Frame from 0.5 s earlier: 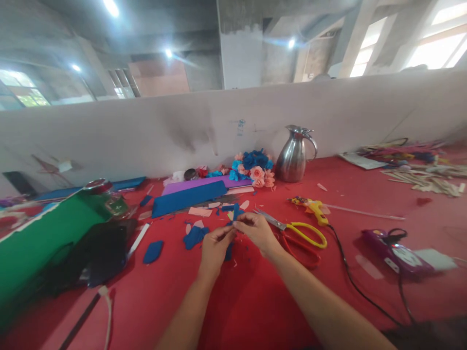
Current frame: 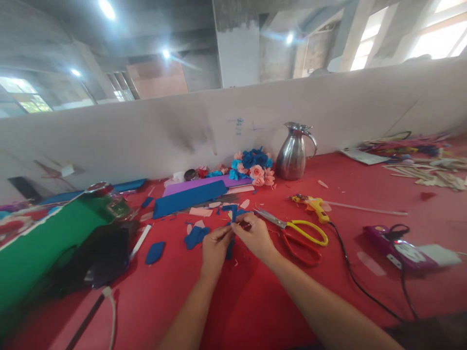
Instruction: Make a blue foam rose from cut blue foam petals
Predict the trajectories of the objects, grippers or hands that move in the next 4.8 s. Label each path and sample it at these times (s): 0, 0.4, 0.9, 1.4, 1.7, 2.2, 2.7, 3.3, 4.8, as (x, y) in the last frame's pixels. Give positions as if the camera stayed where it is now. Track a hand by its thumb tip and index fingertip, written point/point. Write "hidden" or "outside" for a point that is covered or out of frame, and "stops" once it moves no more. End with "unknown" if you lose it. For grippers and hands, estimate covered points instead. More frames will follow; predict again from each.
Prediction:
rolled blue foam rose bud: (233, 219) (232, 220) (229, 221) (231, 223) (226, 236) (227, 236) (229, 227) (227, 232) (212, 231)
left hand: (235, 231)/(237, 226) (232, 231)/(237, 227) (230, 233)/(237, 231) (231, 233)/(237, 232) (231, 233)/(238, 238) (232, 233)/(238, 237) (235, 231)/(234, 222) (231, 235)/(232, 231) (223, 235)/(223, 233)
right hand: (235, 224)/(234, 225) (233, 224)/(233, 227) (231, 228)/(228, 228) (233, 228)/(229, 230) (233, 228)/(230, 232) (233, 227)/(233, 234) (238, 227)/(232, 232) (236, 235)/(228, 239) (228, 241)/(226, 235)

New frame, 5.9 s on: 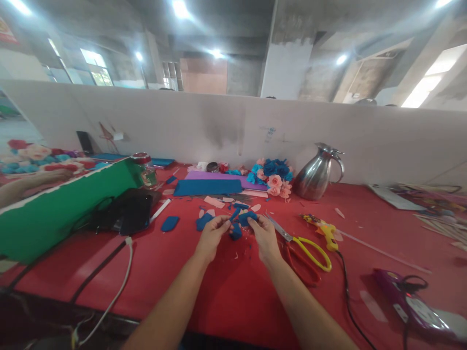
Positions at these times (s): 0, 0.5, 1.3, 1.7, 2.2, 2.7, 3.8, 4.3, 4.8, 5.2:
rolled blue foam rose bud: (235, 215) (238, 221) (239, 222) (240, 222) (241, 221) (239, 221) (220, 218) (213, 216) (221, 220) (217, 219)
blue foam petal: (244, 220) (243, 220) (242, 221) (243, 222) (244, 222) (243, 223) (239, 228) (233, 231) stops
yellow hot glue gun: (325, 230) (325, 230) (325, 230) (325, 230) (325, 230) (325, 230) (325, 230) (325, 230) (302, 224) (280, 217)
left hand: (233, 221)/(233, 221) (237, 225)/(234, 222) (238, 229)/(236, 228) (240, 228)/(236, 232) (240, 229)/(236, 230) (239, 229)/(235, 227) (240, 228)/(236, 230) (232, 223)/(228, 225) (232, 229)/(229, 230) (228, 232)/(224, 233)
right hand: (248, 218)/(247, 218) (245, 220)/(243, 220) (247, 219)/(245, 217) (248, 216)/(245, 221) (250, 214)/(247, 223) (256, 210)/(248, 219) (239, 237)/(240, 241) (281, 221)/(279, 222) unknown

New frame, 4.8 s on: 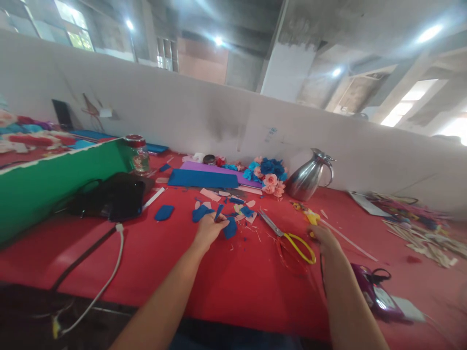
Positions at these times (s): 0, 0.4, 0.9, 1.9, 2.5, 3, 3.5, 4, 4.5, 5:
rolled blue foam rose bud: (218, 212) (214, 211) (213, 213) (216, 213) (216, 213) (215, 213) (218, 213) (220, 214) (222, 200) (228, 202)
blue foam petal: (231, 225) (231, 225) (231, 225) (231, 225) (231, 225) (231, 225) (231, 225) (242, 215) (253, 206) (248, 208)
yellow hot glue gun: (298, 219) (280, 212) (259, 226) (250, 233) (253, 232) (263, 225) (308, 222) (308, 226) stops
left hand: (228, 222)/(226, 223) (224, 224)/(220, 225) (223, 229)/(218, 226) (224, 231)/(221, 228) (225, 231)/(221, 228) (224, 230)/(222, 228) (229, 227)/(227, 226) (231, 225)/(229, 224) (227, 208)/(227, 212) (230, 211)/(228, 212)

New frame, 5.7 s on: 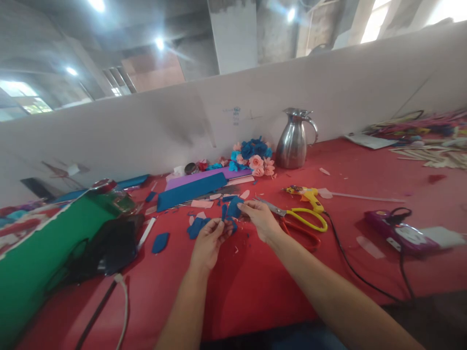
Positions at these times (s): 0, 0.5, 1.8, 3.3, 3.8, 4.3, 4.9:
right hand: (237, 203)/(240, 212) (234, 206)/(238, 214) (231, 209)/(234, 218) (227, 221)/(227, 222) (227, 219)/(228, 218) (239, 208)/(239, 207) (227, 221)/(228, 223)

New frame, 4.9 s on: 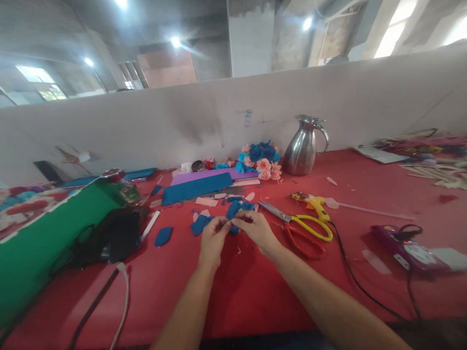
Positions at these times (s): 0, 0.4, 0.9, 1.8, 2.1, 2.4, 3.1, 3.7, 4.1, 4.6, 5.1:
right hand: (233, 221)/(233, 223) (236, 219)/(235, 223) (236, 220)/(233, 224) (237, 217)/(239, 222) (237, 217)/(239, 222) (235, 218)/(234, 220) (235, 221)/(233, 222) (237, 220)/(231, 220) (242, 207)/(239, 213) stops

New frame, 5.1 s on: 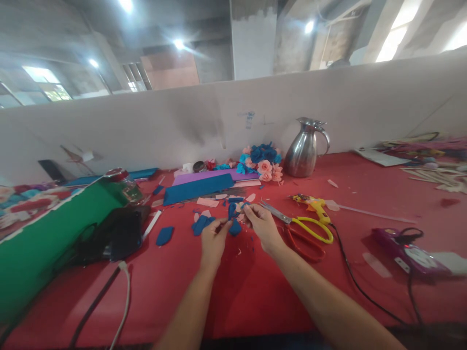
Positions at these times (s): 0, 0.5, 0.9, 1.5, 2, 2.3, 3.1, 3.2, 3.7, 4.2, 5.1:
rolled blue foam rose bud: (231, 211) (226, 210) (225, 209) (215, 207) (232, 212) stops
blue foam petal: (232, 210) (226, 208) (225, 208) (215, 206) (232, 210) (235, 210) (239, 209) (239, 209) (238, 209) stops
left hand: (232, 222)/(232, 222) (233, 222)/(232, 221) (232, 221)/(229, 220) (224, 217)/(221, 219) (236, 223)/(234, 226) (238, 224)/(237, 224) (238, 225)/(238, 226) (238, 225)/(238, 227) (238, 224)/(238, 226) (237, 224)/(236, 227) (238, 224)/(236, 220)
right hand: (243, 207)/(242, 216) (233, 222)/(230, 219) (242, 212)/(243, 224) (248, 207)/(251, 216) (233, 222)/(233, 221) stops

